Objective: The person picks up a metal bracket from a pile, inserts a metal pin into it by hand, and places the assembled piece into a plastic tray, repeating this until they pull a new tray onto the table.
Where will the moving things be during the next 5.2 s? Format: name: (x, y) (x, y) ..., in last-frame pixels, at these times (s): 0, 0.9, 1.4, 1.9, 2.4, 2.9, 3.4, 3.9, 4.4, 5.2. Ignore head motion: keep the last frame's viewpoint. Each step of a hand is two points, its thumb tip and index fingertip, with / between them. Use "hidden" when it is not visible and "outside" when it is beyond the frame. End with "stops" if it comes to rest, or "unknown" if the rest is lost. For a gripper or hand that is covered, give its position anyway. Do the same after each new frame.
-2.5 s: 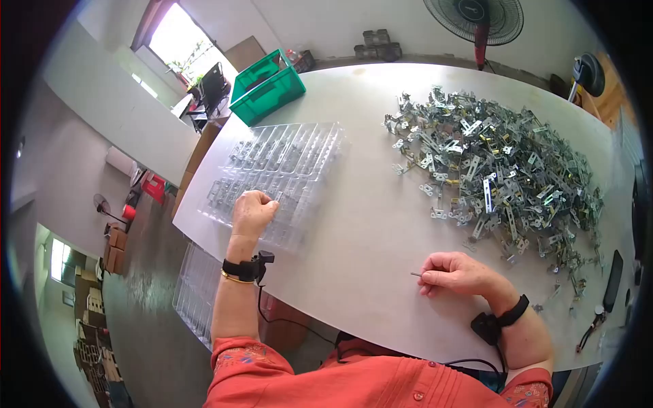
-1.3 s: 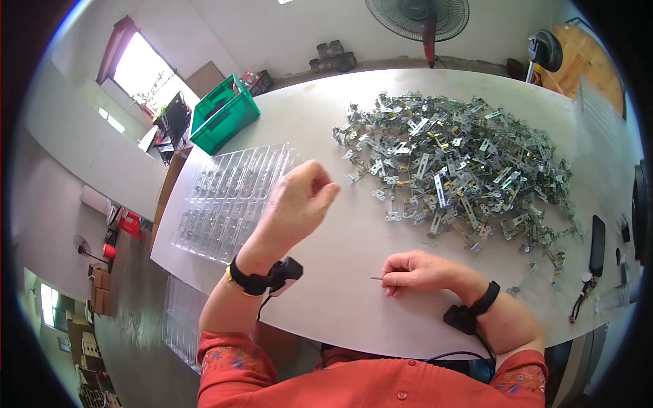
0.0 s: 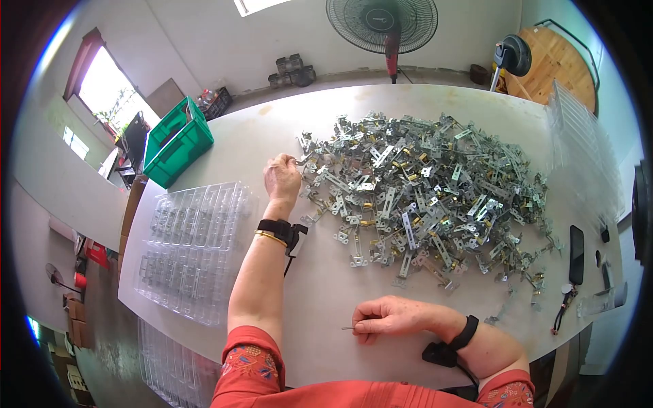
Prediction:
thin metal pin: (348, 328) (348, 327) (347, 327) (352, 325) (358, 323) hidden hidden hidden (387, 248) (376, 252)
metal bracket: (304, 159) (303, 176) (305, 208) (310, 194) (358, 226) (369, 245) (371, 253) (375, 255) (350, 253) (348, 258)
left hand: (291, 159)/(290, 160) (297, 177)/(304, 179) (299, 202)/(303, 201) (307, 211)/(311, 207) (338, 232)/(345, 230) (345, 243)/(353, 240) (348, 244)/(360, 239) (368, 265)/(371, 248) (349, 239)/(360, 244) (353, 240)/(359, 249)

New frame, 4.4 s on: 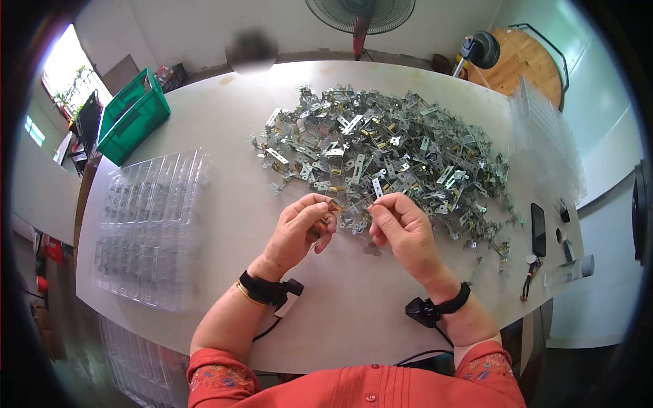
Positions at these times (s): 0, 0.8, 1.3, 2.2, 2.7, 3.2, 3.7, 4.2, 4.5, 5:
thin metal pin: (365, 210) (353, 215) (352, 215) (363, 215) (355, 217) (354, 216) (355, 216) (356, 224) hidden hidden
metal bracket: (324, 217) (322, 224) (332, 220) (345, 223) (316, 226) (319, 230) (332, 232) (342, 235) (354, 244) (330, 237)
left hand: (324, 203)/(335, 208) (327, 203)/(333, 214) (335, 210)/(336, 219) (344, 221)/(345, 229) (323, 202)/(332, 213) (327, 205)/(333, 215) (333, 211)/(337, 220) (343, 225)/(344, 233) (352, 238)/(349, 247) (336, 216)/(339, 231)
right hand: (376, 209)/(373, 211) (361, 224)/(360, 226) (361, 224)/(361, 220) (373, 215)/(372, 217) (362, 223)/(361, 227) (361, 224)/(362, 228) (363, 221)/(361, 219) (365, 221)/(360, 232) (365, 227)/(365, 235) (359, 244)/(365, 237)

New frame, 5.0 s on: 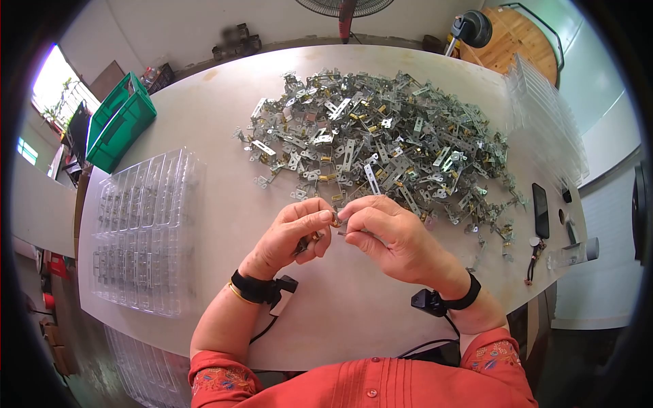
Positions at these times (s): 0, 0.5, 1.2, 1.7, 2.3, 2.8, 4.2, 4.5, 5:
thin metal pin: hidden hidden (358, 199) (344, 213) (346, 212) hidden (349, 210) (350, 211) hidden
metal bracket: (320, 231) (337, 200) (318, 207) (322, 227) (324, 225) (338, 220) (313, 228) (322, 229) (343, 232)
left hand: (326, 208)/(330, 223) (303, 199)/(328, 186) (304, 196)/(323, 189) (325, 205)/(333, 211) (329, 210)/(330, 215) (341, 224)/(337, 228) (319, 202)/(324, 210) (332, 216)/(332, 221) (346, 240)/(342, 233)
right hand: (351, 237)/(357, 230) (376, 199)/(374, 197) (364, 207)/(361, 210) (355, 220)/(353, 221) (356, 219)/(355, 213) (353, 227)/(354, 225) (358, 215)/(359, 220) (361, 217)/(356, 218) (354, 222)/(350, 223)

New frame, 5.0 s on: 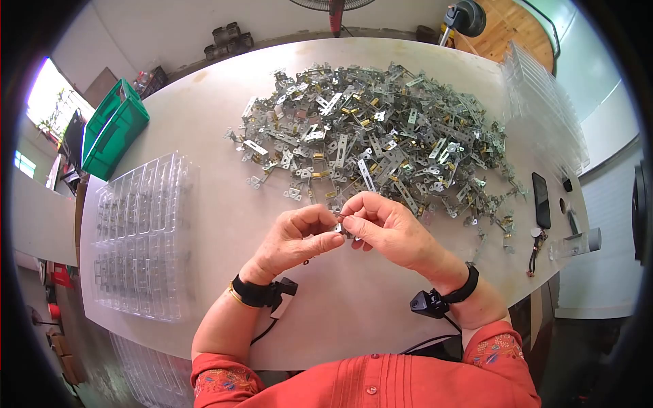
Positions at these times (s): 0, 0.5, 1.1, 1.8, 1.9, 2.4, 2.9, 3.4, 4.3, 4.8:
metal bracket: (337, 231) (328, 225) (348, 215) (335, 194) (340, 195) (339, 207) (335, 215) (353, 216) (344, 218) (347, 220)
left hand: (340, 239)/(336, 232) (337, 229)/(333, 223) (328, 219)/(343, 232) (321, 211)/(328, 204) (324, 214)/(330, 204) (329, 216)/(327, 202) (326, 215)/(322, 202) (330, 234)/(334, 224) (349, 233)/(341, 216) (354, 226)/(345, 212)
right hand: (347, 221)/(343, 221) (352, 214)/(349, 215) (370, 194)/(368, 193) (356, 218)/(358, 218) (357, 216)/(359, 217) (355, 217)/(354, 219) (354, 220)/(355, 225) (376, 194)/(366, 192) (375, 194)/(370, 192) (376, 194)/(372, 192)

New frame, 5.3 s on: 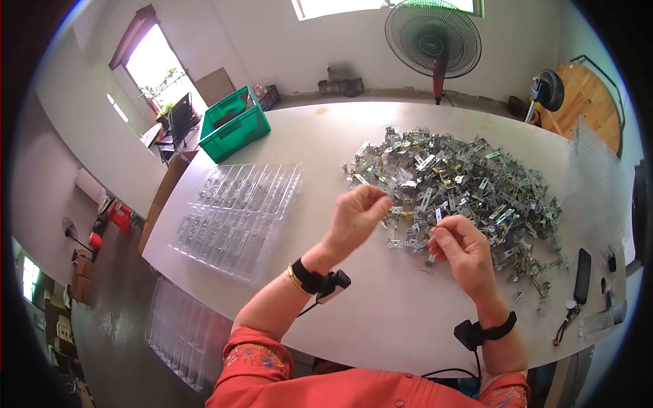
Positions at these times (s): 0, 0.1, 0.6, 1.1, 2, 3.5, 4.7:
thin metal pin: hidden (409, 246) (386, 331) stops
metal bracket: (388, 199) (374, 186) (274, 171) (258, 184) (261, 192) hidden hidden
metal bracket: (361, 181) (361, 181) (361, 181) (361, 181) (361, 181) (361, 179) (445, 190)
left hand: (389, 202)/(387, 200) (375, 189)/(373, 189) (277, 165)/(272, 171) (258, 185)/(248, 187) (262, 191)/(253, 190) (373, 180)/(357, 190) (439, 204)/(440, 212)
right hand: (438, 233)/(435, 233) (419, 253)/(416, 255) (395, 330)/(396, 333) (396, 327)/(396, 331) stops

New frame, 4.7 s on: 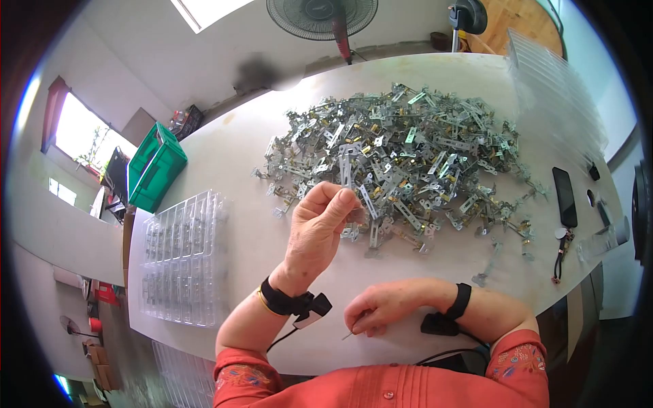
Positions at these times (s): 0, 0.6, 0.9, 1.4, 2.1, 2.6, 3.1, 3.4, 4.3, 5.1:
thin metal pin: (347, 337) (332, 356) (334, 359) (336, 358) (337, 263) (359, 221) (361, 221) (361, 223) (365, 215) (363, 220)
metal bracket: (346, 171) (332, 165) (353, 159) (348, 197) (322, 216) (336, 232) (347, 224) (359, 220) (330, 231) (341, 236)
left hand: (342, 193)/(348, 201) (330, 183)/(335, 186) (349, 179)/(353, 184) (340, 201)/(341, 199) (313, 196)/(324, 200) (337, 209)/(341, 219) (341, 210)/(339, 219) (352, 219)/(347, 225) (333, 206)/(335, 218) (345, 215)/(342, 224)
right hand: (355, 331)/(360, 333) (342, 352)/(345, 353) (342, 358)/(346, 357) (342, 355)/(345, 356) (350, 268)/(345, 276) (372, 224)/(363, 231) (370, 224)/(366, 221) (369, 225)/(365, 216) (373, 217)/(372, 222) (371, 221)/(367, 223)

